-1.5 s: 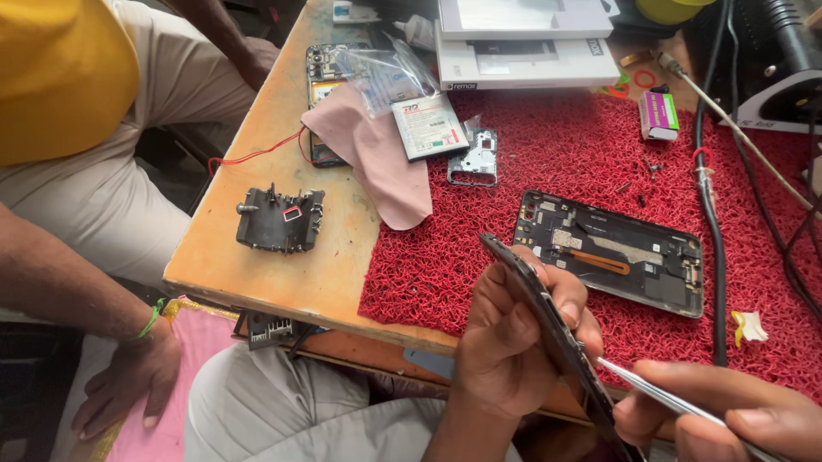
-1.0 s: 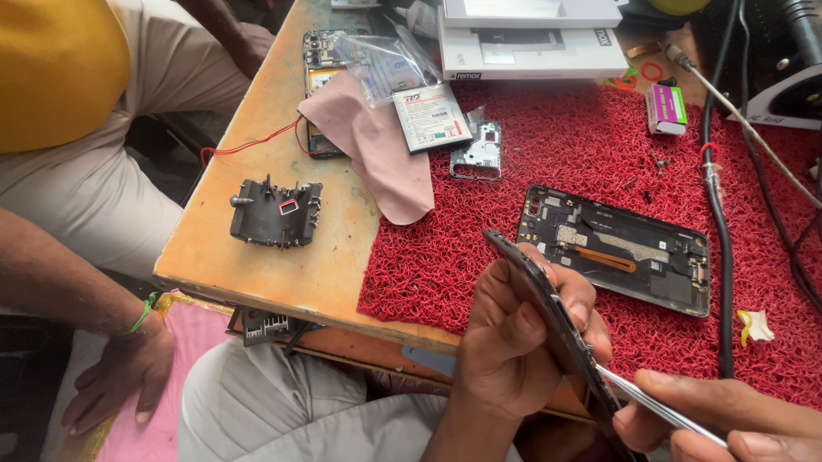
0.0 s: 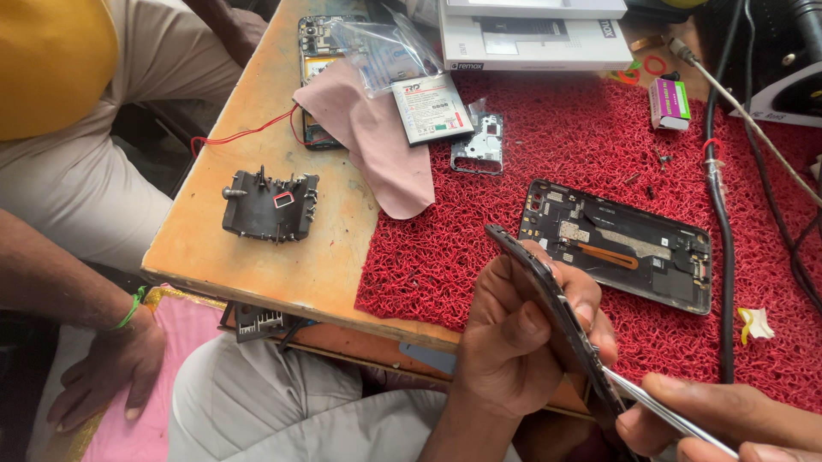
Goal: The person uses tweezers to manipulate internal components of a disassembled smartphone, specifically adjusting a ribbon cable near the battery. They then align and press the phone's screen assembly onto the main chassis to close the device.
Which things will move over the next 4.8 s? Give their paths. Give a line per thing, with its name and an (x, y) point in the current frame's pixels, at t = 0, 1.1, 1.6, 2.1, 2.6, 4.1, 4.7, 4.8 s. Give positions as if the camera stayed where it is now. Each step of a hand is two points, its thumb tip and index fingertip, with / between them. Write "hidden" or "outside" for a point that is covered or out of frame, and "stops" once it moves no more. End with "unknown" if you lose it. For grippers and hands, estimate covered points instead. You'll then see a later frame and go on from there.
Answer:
metal tweezers: (691, 425) (713, 426) (722, 422) (725, 419) (727, 417) stops
left hand: (532, 314)/(548, 297) (541, 315)/(562, 309) (540, 317)/(563, 313) (541, 317)/(567, 309) (544, 316)/(567, 304) (544, 313)/(568, 299) (541, 312)/(568, 303) (540, 314)/(570, 306)
right hand: (733, 418)/(659, 393) (744, 417)/(673, 390) (753, 409)/(678, 383) (760, 411)/(680, 379) (709, 393)/(658, 352) (693, 381)/(657, 341) stops

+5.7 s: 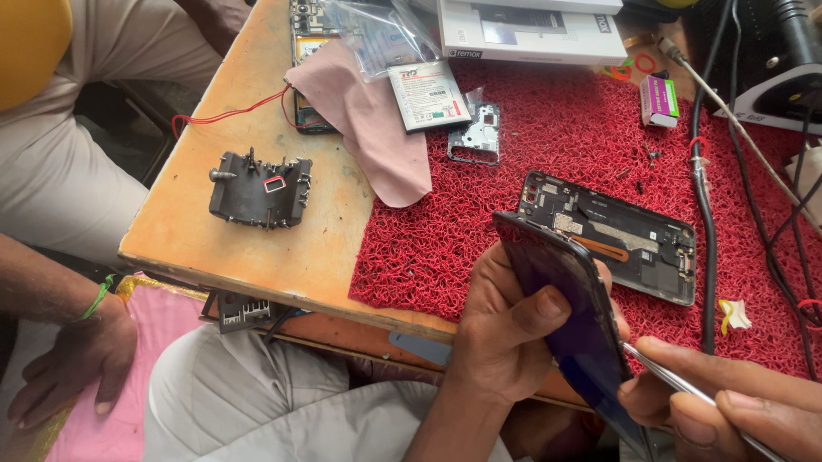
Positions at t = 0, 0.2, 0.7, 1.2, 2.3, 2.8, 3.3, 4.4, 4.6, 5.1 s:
opened smartphone with screen and battery: (579, 331) (580, 331) (581, 330) (581, 331) (580, 331) (582, 330) (584, 335) (502, 351) (500, 340) (504, 332)
metal tweezers: (713, 404) (714, 404) (716, 404) (716, 404) (701, 410) (700, 408) (702, 413) (763, 139) (718, 144) (703, 144)
left hand: (553, 300)/(577, 292) (556, 300)/(577, 291) (557, 299)/(576, 287) (556, 299)/(577, 286) (552, 300)/(573, 296) (555, 299)/(576, 288) (557, 302)/(574, 297) (479, 296)/(495, 295) (481, 291)/(494, 289) (486, 279)/(495, 282)
right hand: (681, 367)/(642, 334) (681, 366)/(641, 334) (682, 368)/(640, 336) (682, 368)/(640, 338) (697, 376)/(650, 348) (710, 386)/(661, 358) (725, 401)/(665, 381) (764, 114)/(730, 129) (736, 112)/(692, 130) (714, 123)/(680, 131)

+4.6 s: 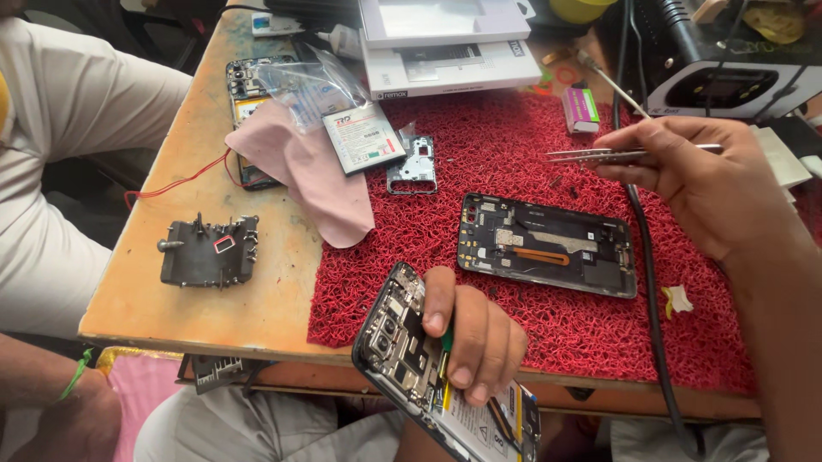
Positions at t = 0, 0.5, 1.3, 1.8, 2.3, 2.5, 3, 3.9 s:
opened smartphone with screen and battery: (443, 376) (447, 367) (464, 360) (536, 337) (519, 322) (513, 324) (497, 329) (514, 329)
metal tweezers: (636, 153) (625, 153) (616, 178) stops
left hand: (421, 329)/(432, 325) (425, 316)/(434, 319) (379, 319)/(468, 261) (498, 245)/(562, 231) (510, 308)/(516, 253) (517, 301)/(510, 247) (515, 297)/(474, 241) (479, 311)/(497, 263)
right hand: (648, 121)/(615, 140) (633, 132)/(605, 141) (585, 367)/(558, 344) (557, 401)/(526, 345) (561, 388)/(545, 330) (554, 380)/(539, 326) (529, 377)/(523, 329) (550, 370)/(535, 323)

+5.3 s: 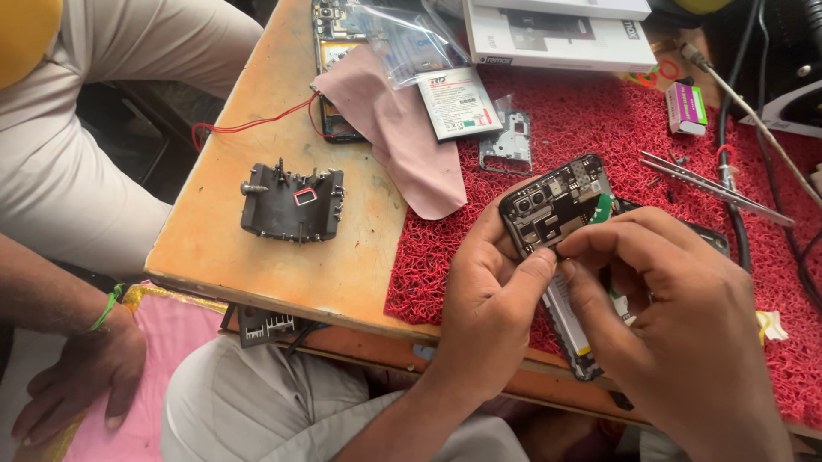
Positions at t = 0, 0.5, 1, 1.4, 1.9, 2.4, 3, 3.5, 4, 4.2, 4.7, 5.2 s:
opened smartphone with screen and battery: (581, 263) (576, 262) (574, 262) (566, 271) (566, 276) (501, 251) (497, 253) (455, 267) (410, 282) (406, 283) (392, 293) (388, 294)
black phone back cover: (649, 225) (649, 225) (649, 225) (649, 225) (649, 225) (649, 225) (624, 232) (598, 255) (591, 247) (591, 238) (583, 243) (580, 243)
left hand: (551, 251)/(554, 193) (549, 255)/(552, 192) (545, 255)/(550, 192) (548, 264)/(545, 205) (552, 261)/(550, 232) (474, 234)/(432, 160) (471, 253)/(427, 171) (430, 302)/(388, 179) (394, 339)/(309, 260) (390, 352)/(300, 289) (377, 364)/(280, 313) (376, 365)/(279, 316)
right hand: (573, 270)/(574, 248) (564, 272)/(571, 255) (578, 266)/(574, 242) (617, 314)/(644, 254) (615, 314)/(622, 250) (650, 305)/(665, 198) (619, 288)/(701, 186) (657, 343)/(726, 217) (646, 333)/(696, 238) (651, 318)/(691, 241) (651, 328)/(675, 302) (653, 328)/(667, 305)

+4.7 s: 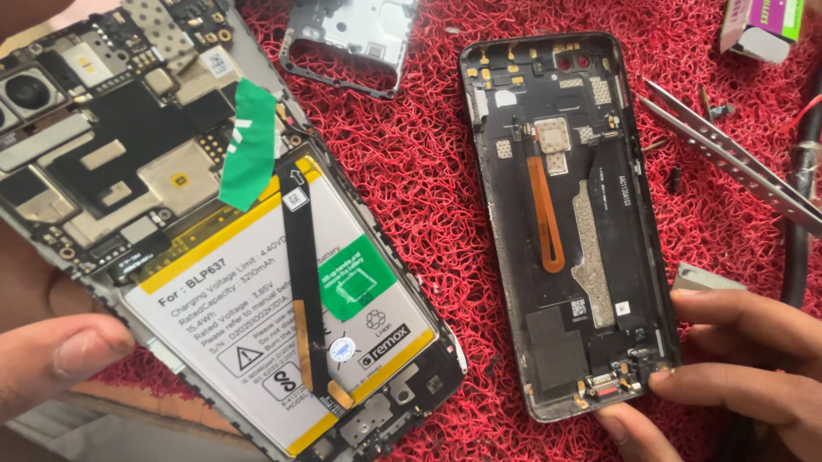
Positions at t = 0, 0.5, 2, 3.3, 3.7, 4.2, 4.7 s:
opened smartphone with screen and battery: (218, 237) (215, 237) (224, 246) (224, 252) (219, 250) (215, 253) (95, 377)
black phone back cover: (570, 225) (568, 222) (571, 225) (573, 246) stops
left hand: (124, 348)/outside (127, 348)/outside (112, 356)/outside (114, 366)/outside (118, 364)/outside (97, 359)/outside outside
right hand: (606, 389)/(663, 368) (609, 389)/(648, 364) (632, 394)/(628, 355) (671, 410)/(672, 357) (676, 412)/(667, 376) (661, 401)/(674, 361) outside/(609, 431)

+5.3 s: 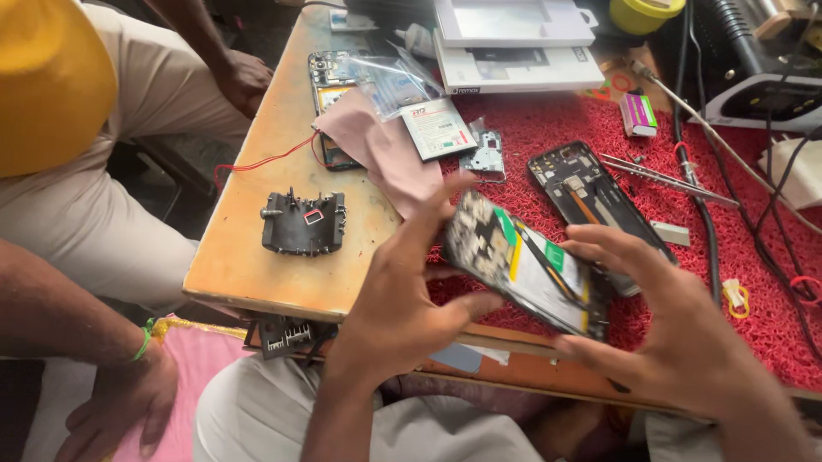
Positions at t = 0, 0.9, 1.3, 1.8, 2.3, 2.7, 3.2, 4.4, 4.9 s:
opened smartphone with screen and battery: (527, 267) (587, 310) (591, 304) (598, 298) (602, 294) (584, 286) (598, 291) (601, 280) (577, 275)
metal tweezers: (669, 181) (669, 181) (669, 181) (669, 181) (669, 181) (669, 181) (657, 190) (780, 160) (697, 334)
left hand: (490, 295)/(464, 174) (530, 329)/(561, 283) (560, 325)/(573, 302) (544, 333)/(578, 296) (533, 334)/(569, 294) (536, 321)/(564, 287) (538, 326)/(562, 289) (533, 311)/(557, 278) (530, 305)/(555, 271)
right hand: (559, 348)/(574, 232) (594, 361)/(599, 256) (594, 353)/(607, 250) (610, 346)/(616, 245) (644, 304)/(634, 271) (618, 333)/(606, 313) (658, 195)/(657, 169) (769, 156)/(749, 144) (688, 315)/(694, 281)

